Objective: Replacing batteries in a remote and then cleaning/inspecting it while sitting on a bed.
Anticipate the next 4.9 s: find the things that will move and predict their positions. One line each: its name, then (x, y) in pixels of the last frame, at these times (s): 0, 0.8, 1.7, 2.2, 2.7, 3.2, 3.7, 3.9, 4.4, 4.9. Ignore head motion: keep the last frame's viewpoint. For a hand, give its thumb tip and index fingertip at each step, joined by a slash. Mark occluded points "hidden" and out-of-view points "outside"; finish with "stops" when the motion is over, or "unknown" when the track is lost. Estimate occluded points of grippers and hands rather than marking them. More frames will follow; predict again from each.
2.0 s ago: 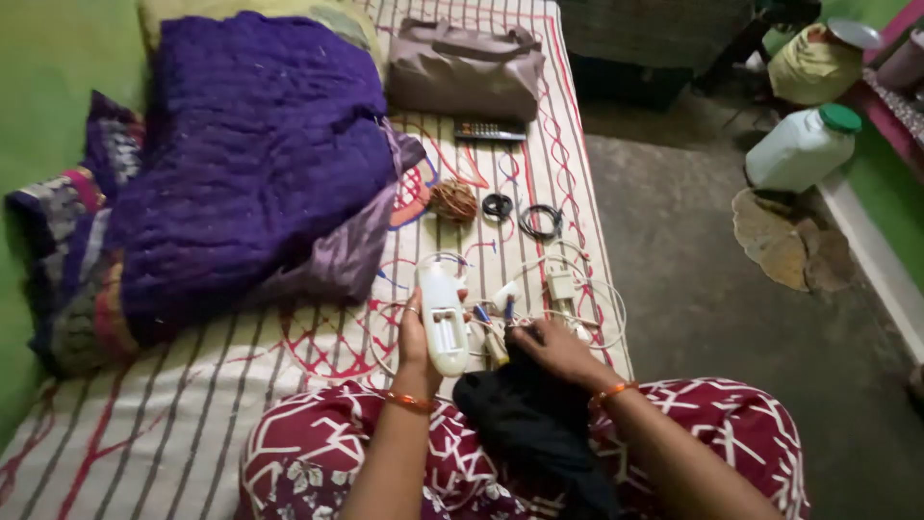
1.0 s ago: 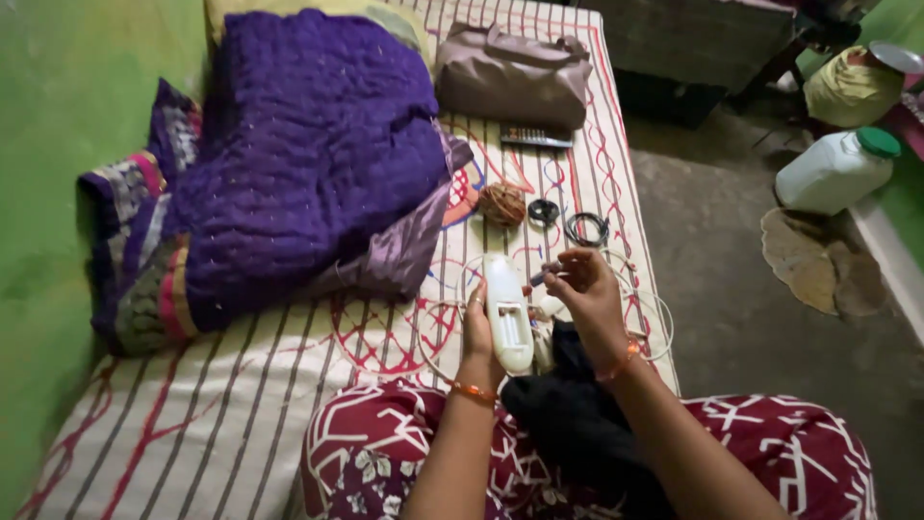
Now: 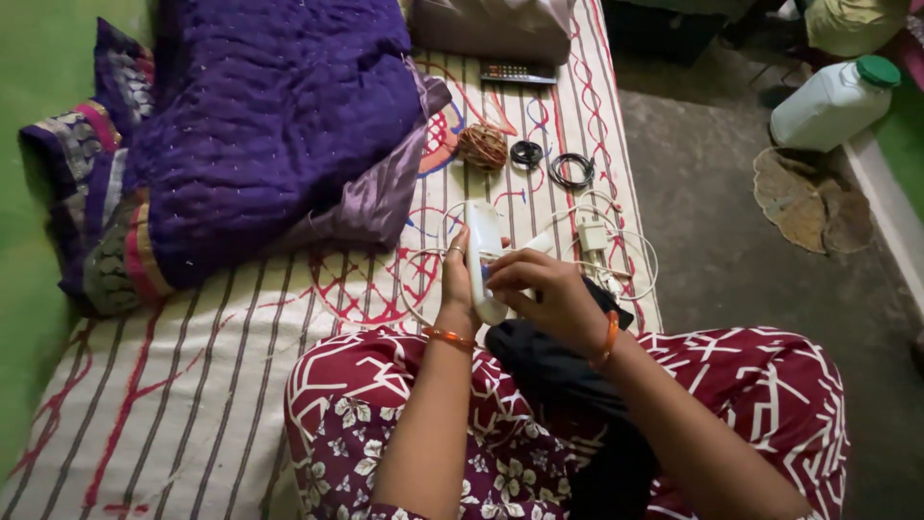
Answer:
white remote control: (484, 260) (487, 264) (469, 266) (460, 263) (466, 274) (468, 282) (459, 282) stops
blue battery: (485, 270) (487, 274) (472, 279) (463, 274) (468, 288) (470, 296) (460, 294) (453, 289) (450, 286) (457, 292)
blue battery: (510, 265) (510, 265) (510, 265) (510, 265) (497, 255) (500, 262) (519, 249) (507, 240) (502, 226) (492, 238)
left hand: (461, 226)/(499, 233) (464, 236)/(501, 243) (440, 237)/(475, 236) (430, 235)/(466, 231) (440, 246)/(470, 245) (441, 255)/(474, 252) (431, 257)/(457, 248) (420, 257)/(454, 249) (415, 254)/(452, 245) (423, 254)/(459, 248)
right hand: (500, 295)/(493, 283) (495, 295)/(496, 286) (489, 296)/(482, 300) (522, 251)/(509, 243) (503, 264)/(496, 259) (499, 284)/(491, 265) (506, 267)/(509, 247) (496, 264)/(493, 246) (493, 255)/(486, 236) (488, 272)/(476, 251)

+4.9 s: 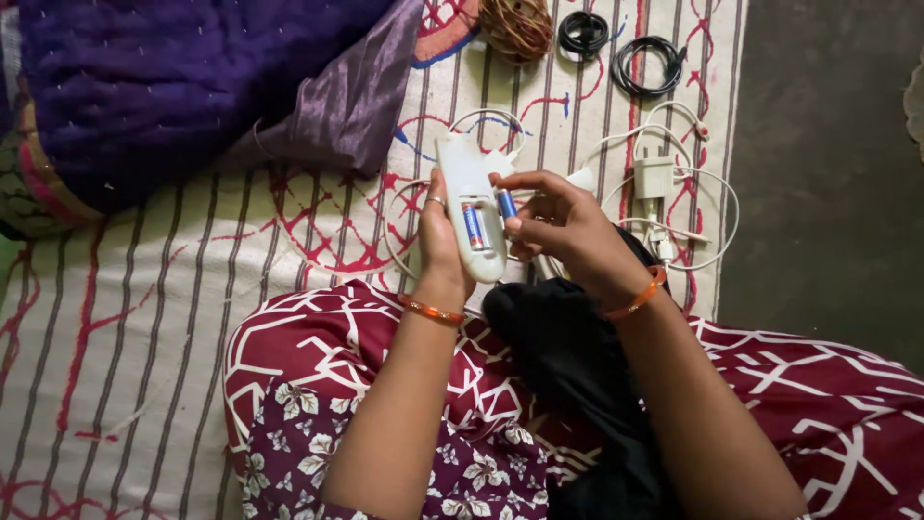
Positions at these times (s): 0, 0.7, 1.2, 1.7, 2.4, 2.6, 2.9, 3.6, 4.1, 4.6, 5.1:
white remote control: (472, 207) (482, 216) (485, 212) (482, 209) (462, 201) (452, 194) (464, 187) (507, 218) (505, 220) (496, 202) (477, 207)
blue battery: (474, 227) (481, 237) (484, 234) (484, 233) (467, 231) (460, 226) (465, 227) (500, 243) (502, 244) (488, 236) (475, 228)
blue battery: (507, 207) (505, 199) (510, 205) (495, 232) (479, 230) (472, 223) (481, 224) (514, 244) (514, 244) (500, 236) (487, 228)
black cloth: (585, 378) (585, 378) (585, 378) (585, 378) (585, 378) (585, 378) (585, 378) (578, 335) (560, 322) (543, 340) (571, 363)
left hand: (433, 172)/(484, 167) (445, 176)/(490, 169) (449, 173)/(495, 170) (444, 173)/(495, 171) (421, 172)/(469, 159) (408, 164)/(457, 152) (423, 150)/(477, 142) (479, 169)/(529, 182) (480, 176)/(509, 172) (475, 176)/(498, 167) (447, 161)/(492, 166)
right hand: (508, 225)/(498, 187) (514, 214)/(525, 189) (523, 198)/(526, 177) (496, 211)/(506, 200) (489, 225)/(473, 199) (494, 222)/(470, 193) (548, 168)/(544, 153) (591, 225)/(597, 217) (538, 230)/(545, 203) (517, 262)/(508, 233) (583, 307)/(572, 300)

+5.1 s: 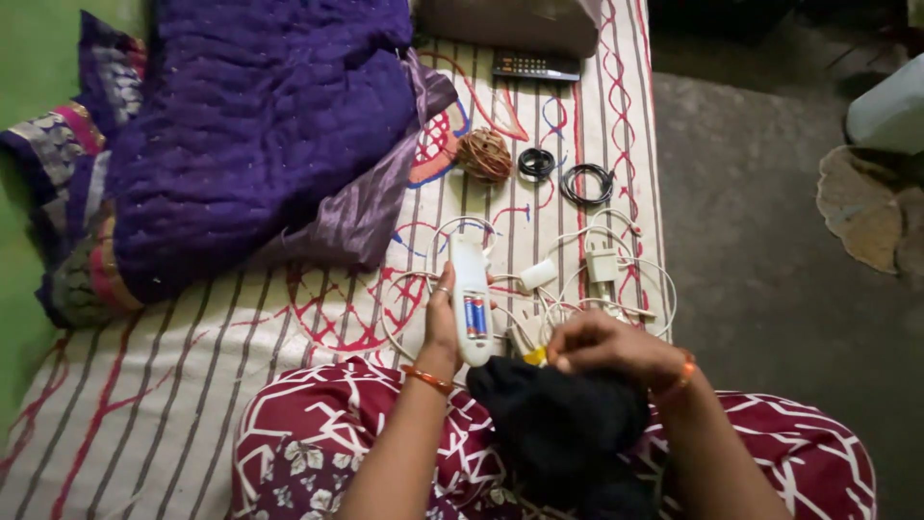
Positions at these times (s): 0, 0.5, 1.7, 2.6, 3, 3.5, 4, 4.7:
white remote control: (471, 299) (447, 292) (460, 303) (440, 313) stops
blue battery: (469, 316) (455, 306) (468, 327) (442, 327) stops
blue battery: (479, 316) (465, 303) (477, 326) (451, 324) stops
black cloth: (560, 430) (528, 455) (528, 455) (528, 455) (528, 455) (560, 435) (575, 395) (582, 418)
white battery cover: (539, 274) (539, 274) (533, 289) (509, 311) (497, 314) (506, 319) (531, 302) (550, 330)
left hand: (445, 264)/(481, 267) (418, 268)/(445, 257) (439, 283)/(451, 277) (504, 309)/(514, 311) (493, 317)/(502, 312) (514, 317)/(517, 313) (558, 313)/(550, 303) (536, 307)/(558, 311)
right hand: (562, 373)/(553, 368) (484, 392)/(481, 388) (537, 304)/(536, 279) (545, 305)/(541, 310) (554, 358)/(558, 352) (585, 344)/(557, 341) (623, 327)/(566, 348) (601, 315)/(616, 293)

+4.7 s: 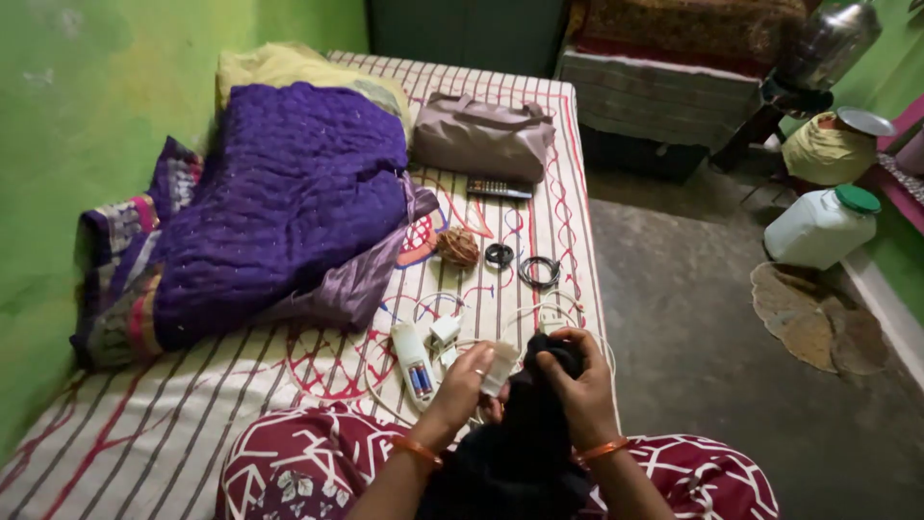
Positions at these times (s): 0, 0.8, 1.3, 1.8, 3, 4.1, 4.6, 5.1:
black cloth: (523, 441) (496, 479) (493, 479) (496, 484) (494, 485) (493, 491) (494, 486) (493, 482)
white battery cover: (498, 367) (497, 389) (494, 377) (499, 383) (499, 382) (501, 385) (496, 385) (489, 388)
left hand: (489, 351)/(509, 357) (476, 355)/(520, 363) (468, 358)/(515, 373) (485, 359)/(509, 373) (482, 356)/(515, 376) (468, 359)/(513, 373) (465, 357)/(513, 380) (455, 353)/(507, 375)
right hand: (540, 355)/(553, 338) (505, 378)/(514, 367) (484, 394)/(486, 380) (505, 381)/(512, 374) (504, 385)/(508, 376) (490, 411)/(489, 398) (485, 405)/(486, 394) (511, 383)/(514, 365)

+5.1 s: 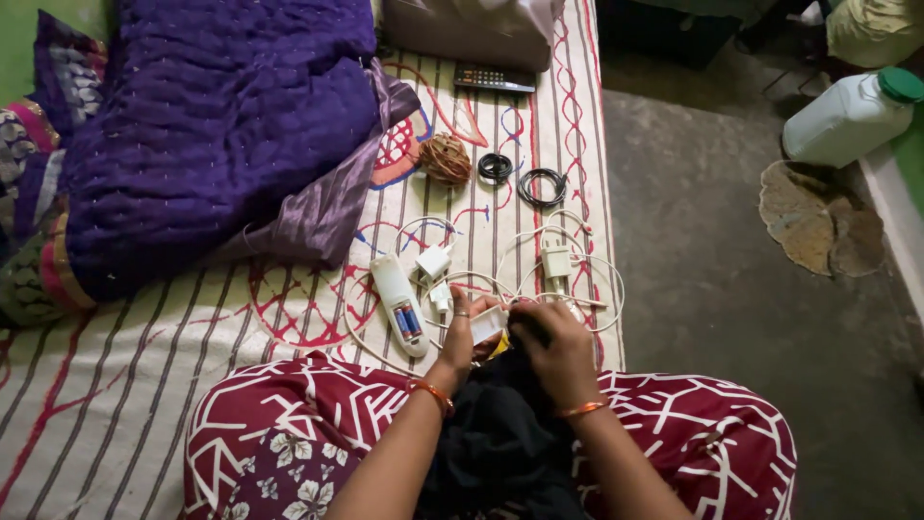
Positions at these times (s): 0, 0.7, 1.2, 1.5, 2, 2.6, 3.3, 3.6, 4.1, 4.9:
left hand: (449, 289)/(505, 311) (480, 302)/(506, 316) (478, 301)/(504, 316) (472, 297)/(498, 319) (468, 297)/(505, 324) (474, 300)/(511, 330) (466, 296)/(504, 314) (481, 298)/(512, 316) (481, 302)/(508, 317) (484, 302)/(504, 303)
right hand: (515, 326)/(519, 307) (502, 334)/(508, 323) (499, 333)/(499, 320) (502, 336)/(502, 328) (489, 346)/(488, 329) (497, 339)/(496, 330) (492, 338)/(496, 324) (490, 339)/(493, 323) (494, 344)/(491, 329) (495, 337)/(499, 325)

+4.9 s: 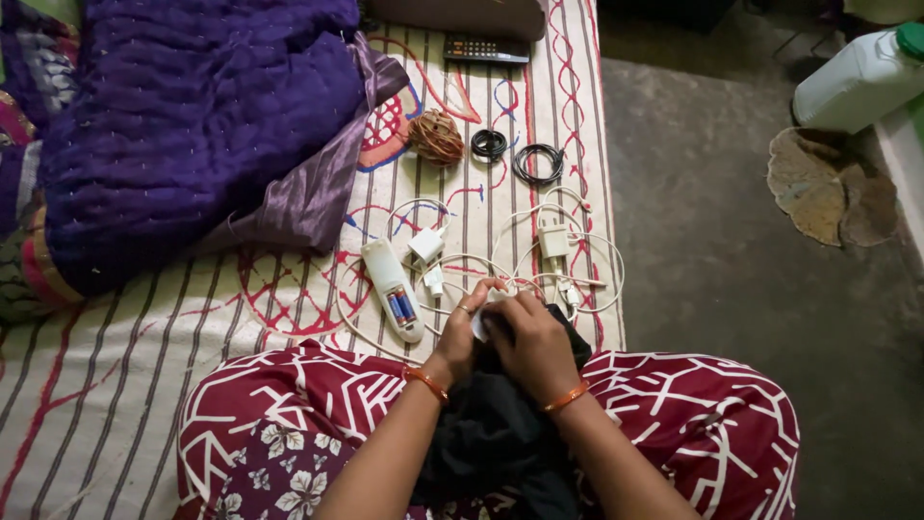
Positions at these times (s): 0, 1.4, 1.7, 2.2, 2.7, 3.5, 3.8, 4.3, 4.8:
left hand: (481, 288)/(501, 288) (479, 289)/(496, 293) (478, 294)/(497, 295) (472, 288)/(492, 294) (461, 283)/(482, 292) (488, 299)/(484, 287) (474, 293)/(488, 297) (479, 292)/(492, 299) (481, 293)/(500, 299)
right hand: (491, 325)/(495, 312) (493, 324)/(490, 304) (492, 329)/(495, 312) (488, 328)/(489, 307) (506, 322)/(506, 297) (510, 306)/(516, 284) (497, 315)/(494, 297) (514, 306)/(521, 287) (519, 299)/(521, 293)

